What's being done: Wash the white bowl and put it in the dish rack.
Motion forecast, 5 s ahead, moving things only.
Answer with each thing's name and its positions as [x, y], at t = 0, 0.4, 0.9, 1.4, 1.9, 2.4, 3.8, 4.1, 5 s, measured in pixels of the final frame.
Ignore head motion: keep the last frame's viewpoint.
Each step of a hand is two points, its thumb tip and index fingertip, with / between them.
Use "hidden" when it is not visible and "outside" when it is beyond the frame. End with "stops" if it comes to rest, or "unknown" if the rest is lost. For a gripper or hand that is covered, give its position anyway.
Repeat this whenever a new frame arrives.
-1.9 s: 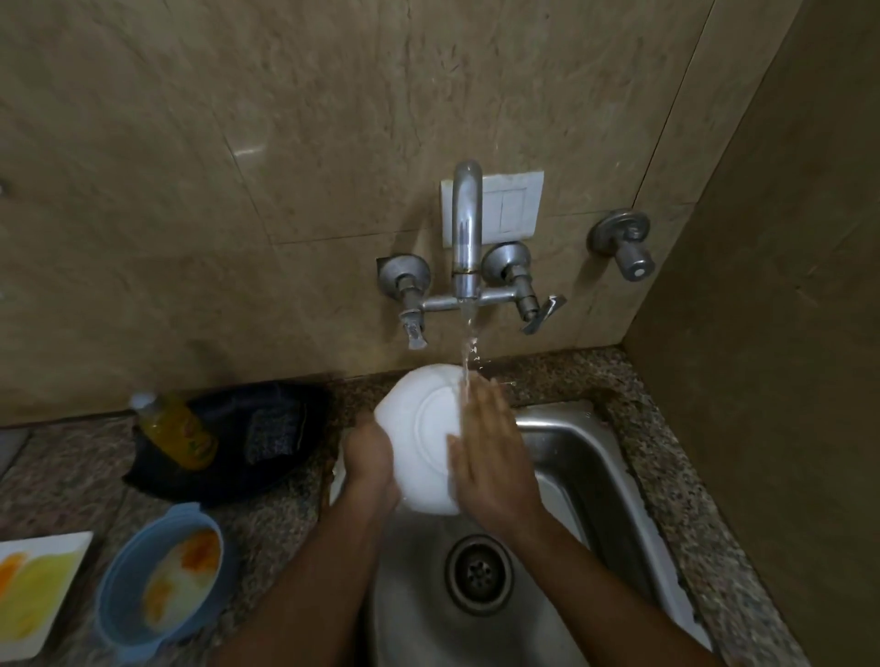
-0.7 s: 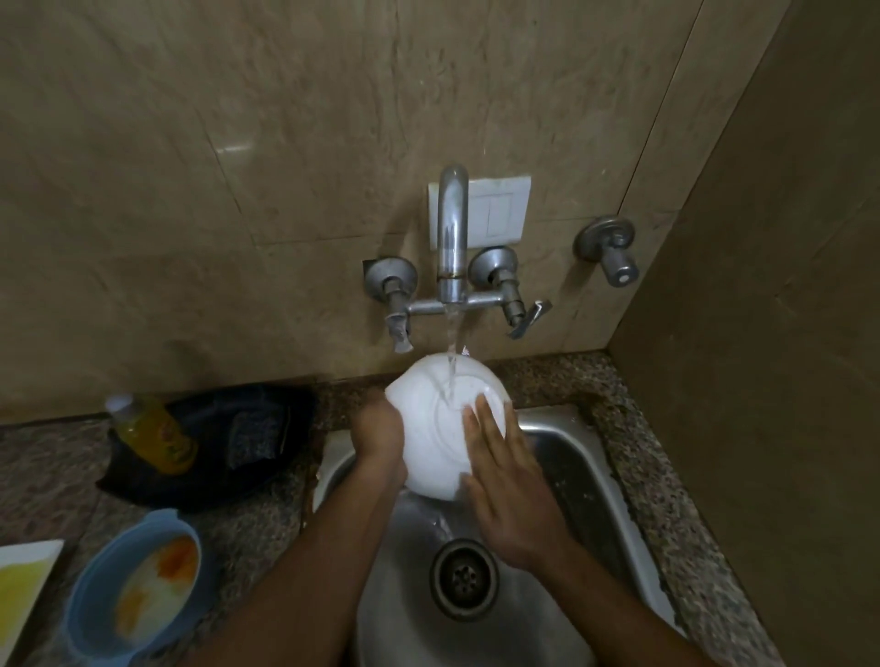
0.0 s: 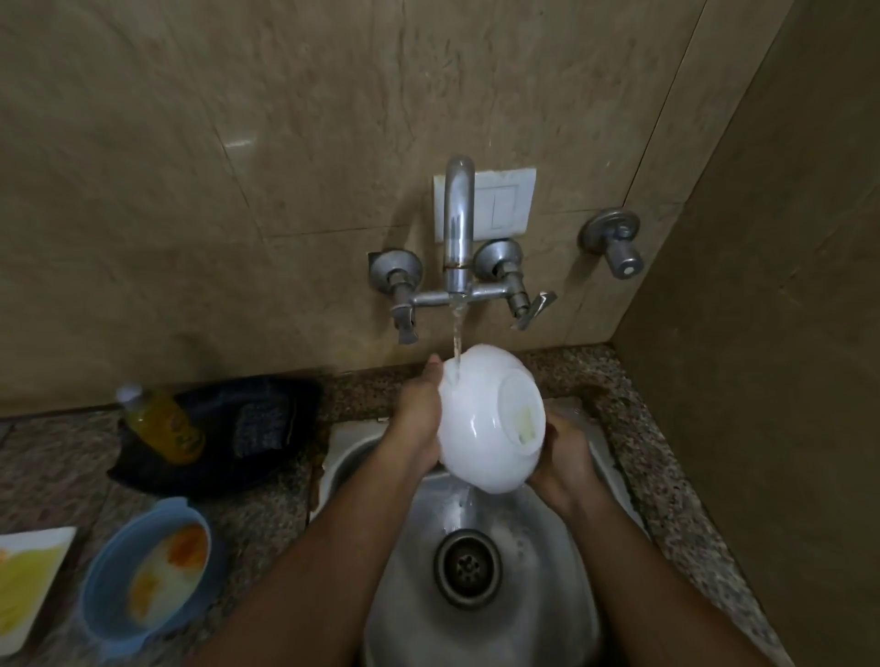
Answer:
white bowl: [491, 418] [451, 419] [466, 445] [464, 451] [430, 461] [414, 486] [412, 480] [406, 492] outside
left hand: [438, 357]/[463, 375] [396, 371]/[414, 379] [414, 447]/[428, 428] [425, 401]/[439, 423] [371, 447]/[390, 410] [345, 489]/[370, 436] [359, 503]/[360, 456] [348, 510]/[342, 466] outside
right hand: [532, 404]/[510, 400] [505, 402]/[485, 396] [515, 405]/[498, 403] [507, 460]/[498, 406] [521, 302]/[521, 310] [453, 478]/[448, 450] [485, 482]/[464, 447] [478, 490]/[457, 457] [15, 521]/[19, 483]

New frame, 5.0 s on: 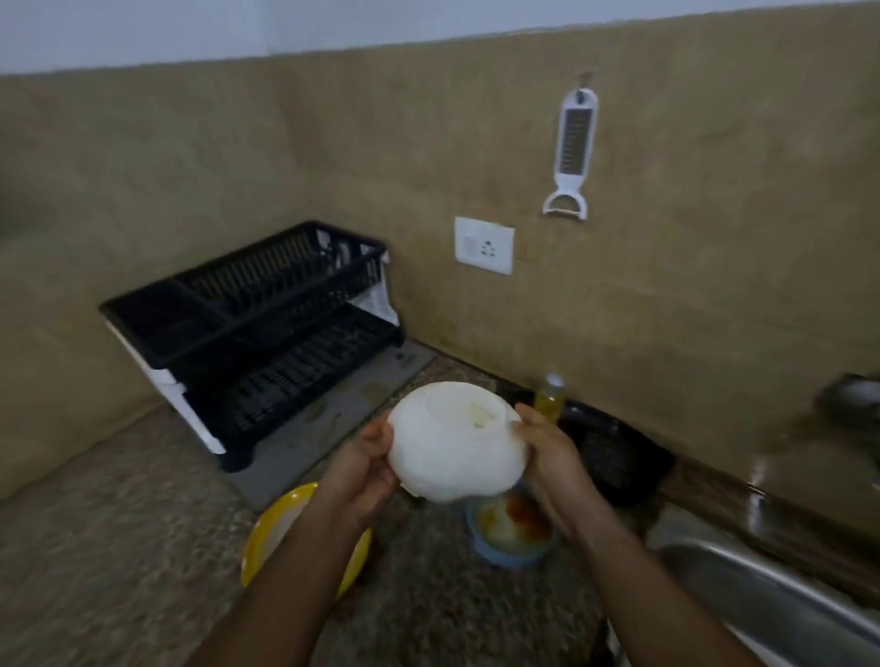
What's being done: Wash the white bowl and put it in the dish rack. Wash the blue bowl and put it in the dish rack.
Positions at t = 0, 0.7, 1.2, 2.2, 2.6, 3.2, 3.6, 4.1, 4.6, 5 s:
white bowl: [457, 440] [337, 351] [335, 349] [330, 341] [330, 341] [330, 341] [330, 341] hidden hidden hidden
blue plastic bowl: [512, 525] [512, 525] [512, 525] [512, 525] [512, 525] [512, 517] [620, 583] [835, 629] [851, 599] [851, 599]
left hand: [402, 428]/[408, 413] [305, 340]/[306, 343] [304, 373]/[313, 368] [349, 370]/[350, 368] [429, 454]/[437, 451] [480, 497]/[480, 503] [574, 562]/[574, 573] [792, 578]/[813, 604] [806, 550]/[824, 574] [808, 550]/[823, 577]
right hand: [509, 428]/[508, 405] [351, 330]/[367, 322] [346, 327]/[351, 330] [383, 348]/[376, 349] [516, 438]/[506, 439] [546, 522]/[545, 550] [676, 613]/[665, 637] outside outside outside

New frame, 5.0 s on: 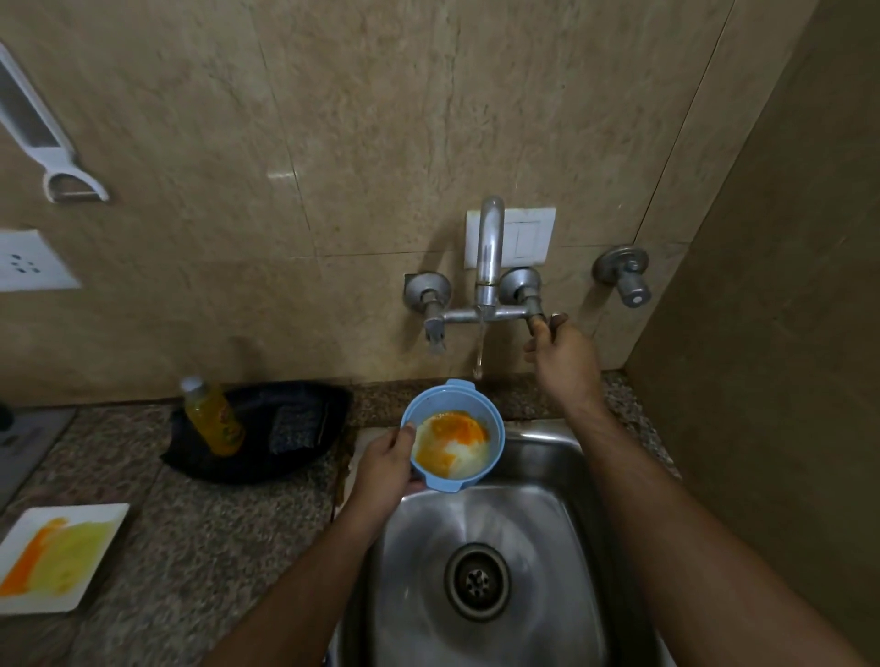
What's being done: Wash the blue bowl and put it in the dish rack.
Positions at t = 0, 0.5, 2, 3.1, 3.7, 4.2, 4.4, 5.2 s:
blue plastic bowl: [452, 436] [460, 436] [465, 439] [480, 429] [472, 434] [469, 426] [494, 431] [446, 451]
left hand: [413, 423]/[428, 435] [419, 420]/[438, 431] [457, 464]/[441, 403] [448, 398]/[459, 409] [445, 396]/[459, 403] [440, 389]/[456, 398] [465, 400]/[479, 403] [455, 470]/[452, 430]
right hand: [538, 316]/[529, 334] [532, 337]/[528, 343] [527, 466]/[504, 466] [437, 456]/[440, 421] [483, 489]/[452, 457] [481, 494]/[462, 462] [462, 484]/[457, 453] [497, 481]/[482, 478]

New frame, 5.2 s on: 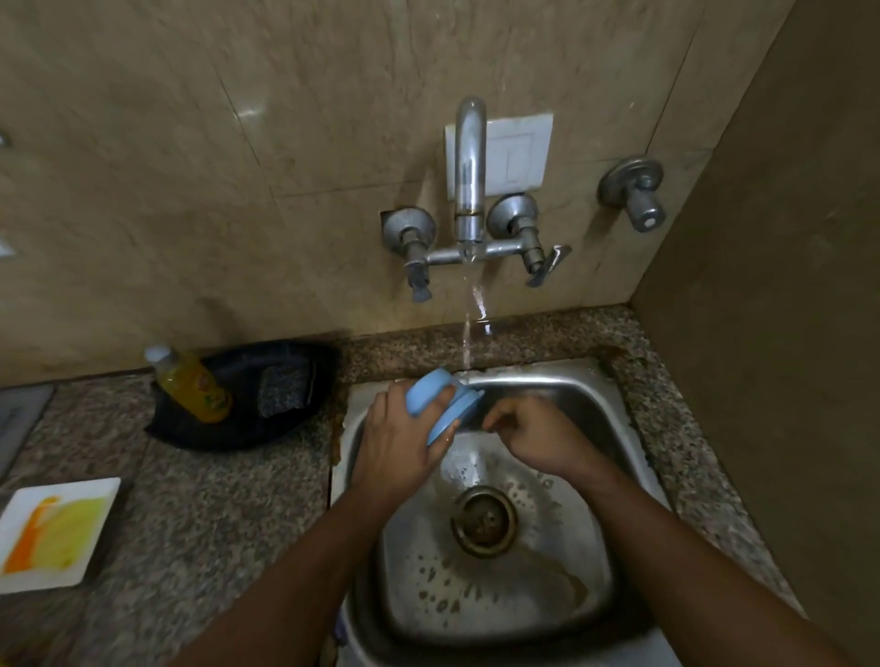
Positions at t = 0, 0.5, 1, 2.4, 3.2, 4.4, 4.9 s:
blue plastic bowl: [443, 403] [462, 396] [480, 376] [475, 360] [471, 381] [489, 390] [484, 393]
left hand: [451, 424]/[446, 383] [422, 361]/[440, 370] [446, 342]/[461, 341] [442, 324]/[454, 339] [452, 339]/[465, 353] [458, 354]/[480, 366] [456, 354]/[474, 367]
right hand: [497, 432]/[481, 430] [482, 419]/[467, 403] [479, 436]/[451, 401] [468, 434]/[445, 398] [496, 423]/[479, 419] [460, 411]/[462, 374] [426, 436]/[433, 401]

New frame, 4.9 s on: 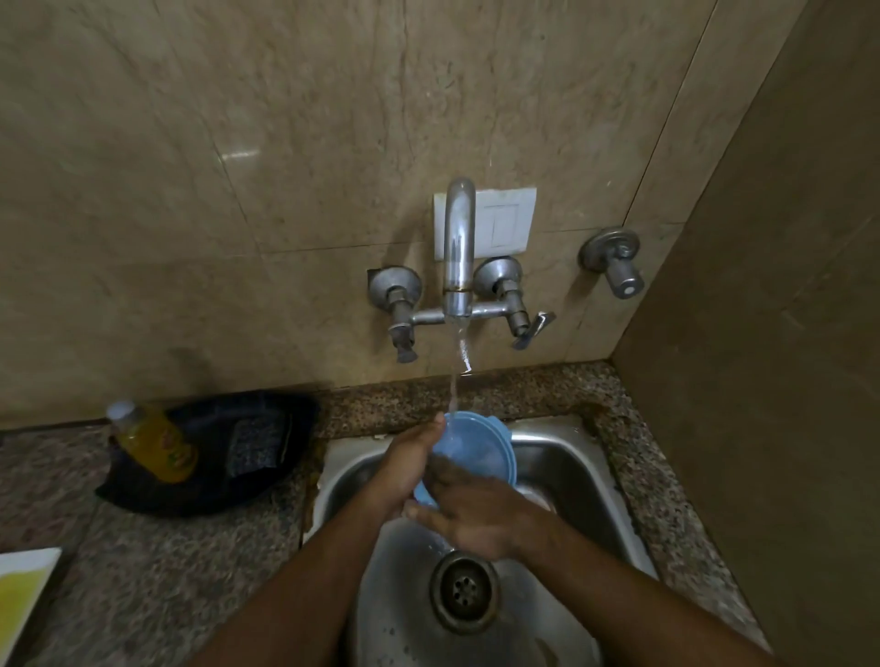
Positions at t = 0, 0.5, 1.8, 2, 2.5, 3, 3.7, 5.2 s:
blue plastic bowl: [467, 457] [466, 455] [424, 478] [462, 451] [462, 423] [449, 442] [469, 448] [470, 450]
left hand: [440, 414]/[457, 427] [434, 422]/[457, 434] [407, 465]/[401, 427] [436, 416]/[444, 428] [440, 388]/[447, 391] [427, 398]/[435, 408] [432, 413]/[455, 427] [436, 414]/[453, 423]
right hand: [407, 506]/[415, 463] [426, 523]/[433, 474] [501, 483]/[489, 473] [418, 506]/[418, 466] [445, 512]/[426, 467] [471, 529]/[453, 484] [445, 527]/[437, 472] [431, 478]/[433, 479]

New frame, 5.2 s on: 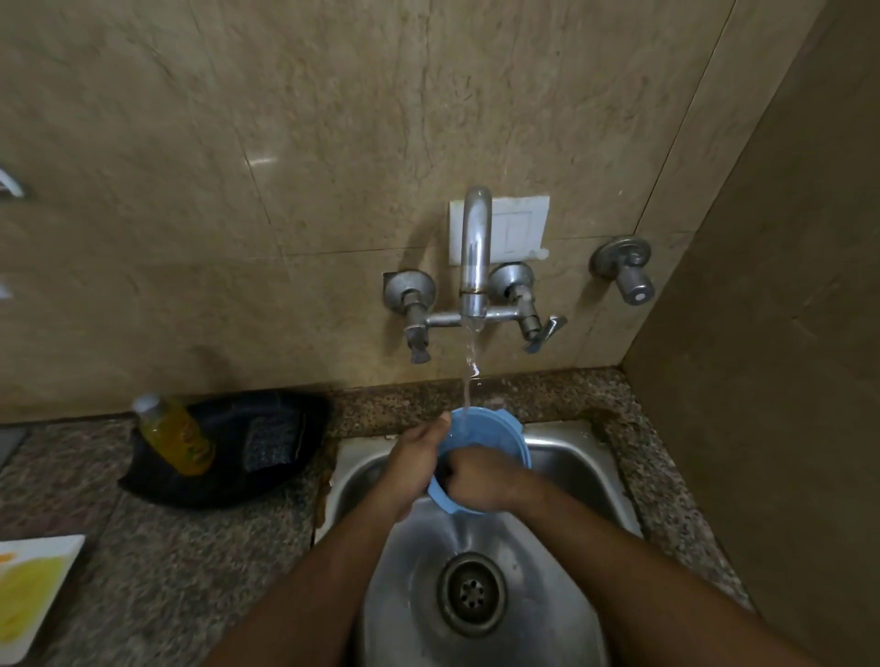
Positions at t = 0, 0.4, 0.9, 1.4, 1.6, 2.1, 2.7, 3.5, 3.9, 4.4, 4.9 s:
blue plastic bowl: [480, 451] [481, 451] [464, 445] [460, 491] [469, 476] [444, 458] [443, 456] [459, 448] [439, 442] [450, 440] [462, 446]
left hand: [447, 415]/[463, 424] [455, 420]/[468, 426] [439, 406]/[447, 397] [431, 435]/[438, 439] [438, 425]/[456, 443] [448, 418]/[447, 445] [439, 418]/[446, 436] [452, 373]/[450, 416] [410, 389]/[427, 431] [401, 404]/[418, 428] [439, 378]/[440, 420]
right hand: [441, 477]/[442, 479] [456, 484]/[451, 478] [475, 511]/[459, 493] [500, 480]/[484, 465] [505, 448]/[484, 444] [461, 415]/[455, 423] [464, 412]/[456, 417] [459, 390]/[466, 406] [451, 426]/[455, 394] [493, 414]/[480, 402] [474, 394]/[471, 405]

